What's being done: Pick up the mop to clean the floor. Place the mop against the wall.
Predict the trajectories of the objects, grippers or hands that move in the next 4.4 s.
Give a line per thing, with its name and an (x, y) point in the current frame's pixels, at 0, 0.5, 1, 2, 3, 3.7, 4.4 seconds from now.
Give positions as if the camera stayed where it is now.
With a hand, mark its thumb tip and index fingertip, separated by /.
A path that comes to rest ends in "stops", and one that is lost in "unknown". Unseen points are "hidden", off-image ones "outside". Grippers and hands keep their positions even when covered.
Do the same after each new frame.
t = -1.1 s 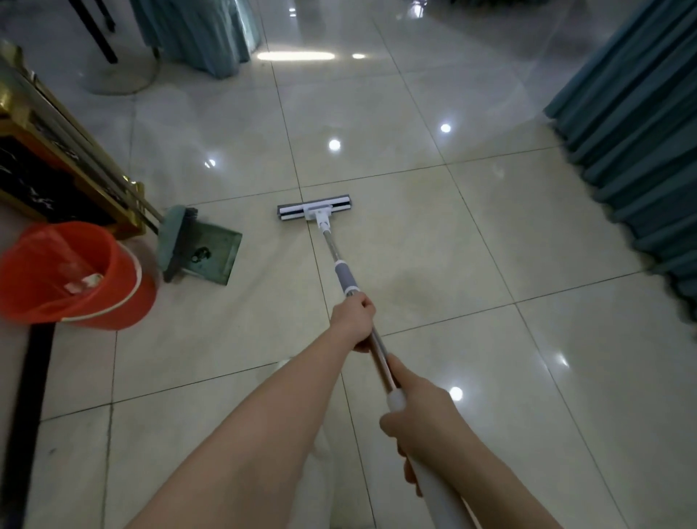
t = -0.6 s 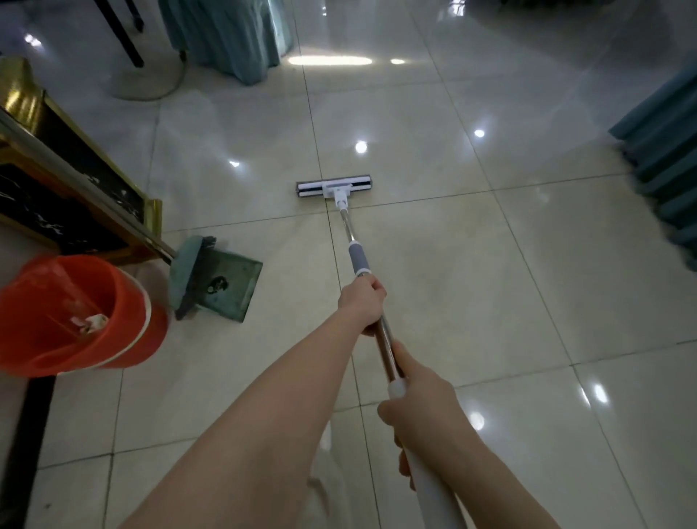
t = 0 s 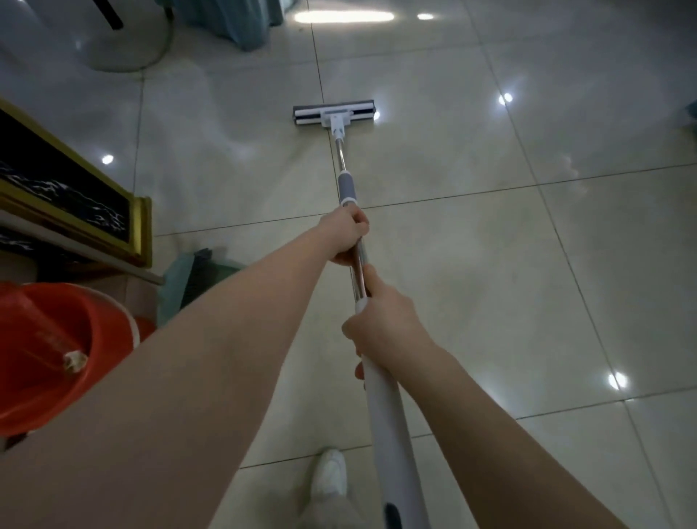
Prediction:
white and gray sponge mop with metal pole: (348, 201) (414, 360) outside hidden hidden hidden hidden
left hand: (366, 225)/(369, 226) (429, 363)/(433, 364) outside unknown
right hand: (360, 322)/(358, 259) outside/(447, 465) outside unknown

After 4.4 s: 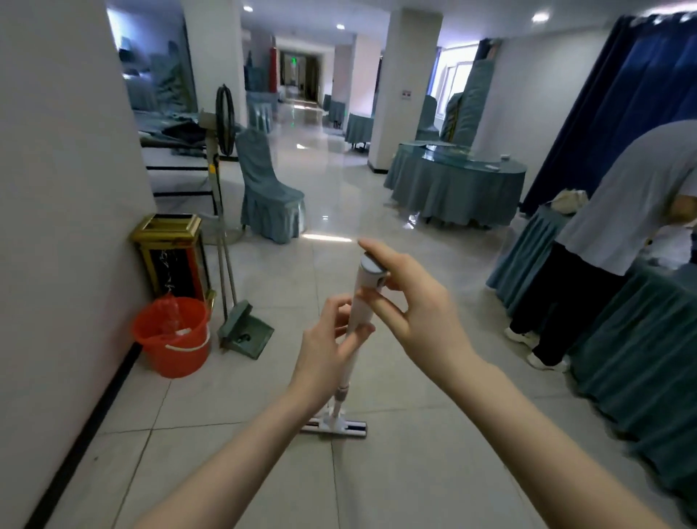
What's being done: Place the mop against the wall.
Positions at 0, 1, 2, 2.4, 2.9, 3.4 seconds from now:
white and gray sponge mop with metal pole: (345, 378) (353, 223) (272, 202) (148, 218) outside outside
left hand: (371, 323)/(363, 305) (358, 195)/(346, 169) (229, 167)/(197, 141) (79, 181)/(42, 136) outside outside
right hand: (366, 292)/(365, 237) (345, 161)/(365, 126) (209, 124)/(212, 72) (32, 115)/(26, 45) outside outside

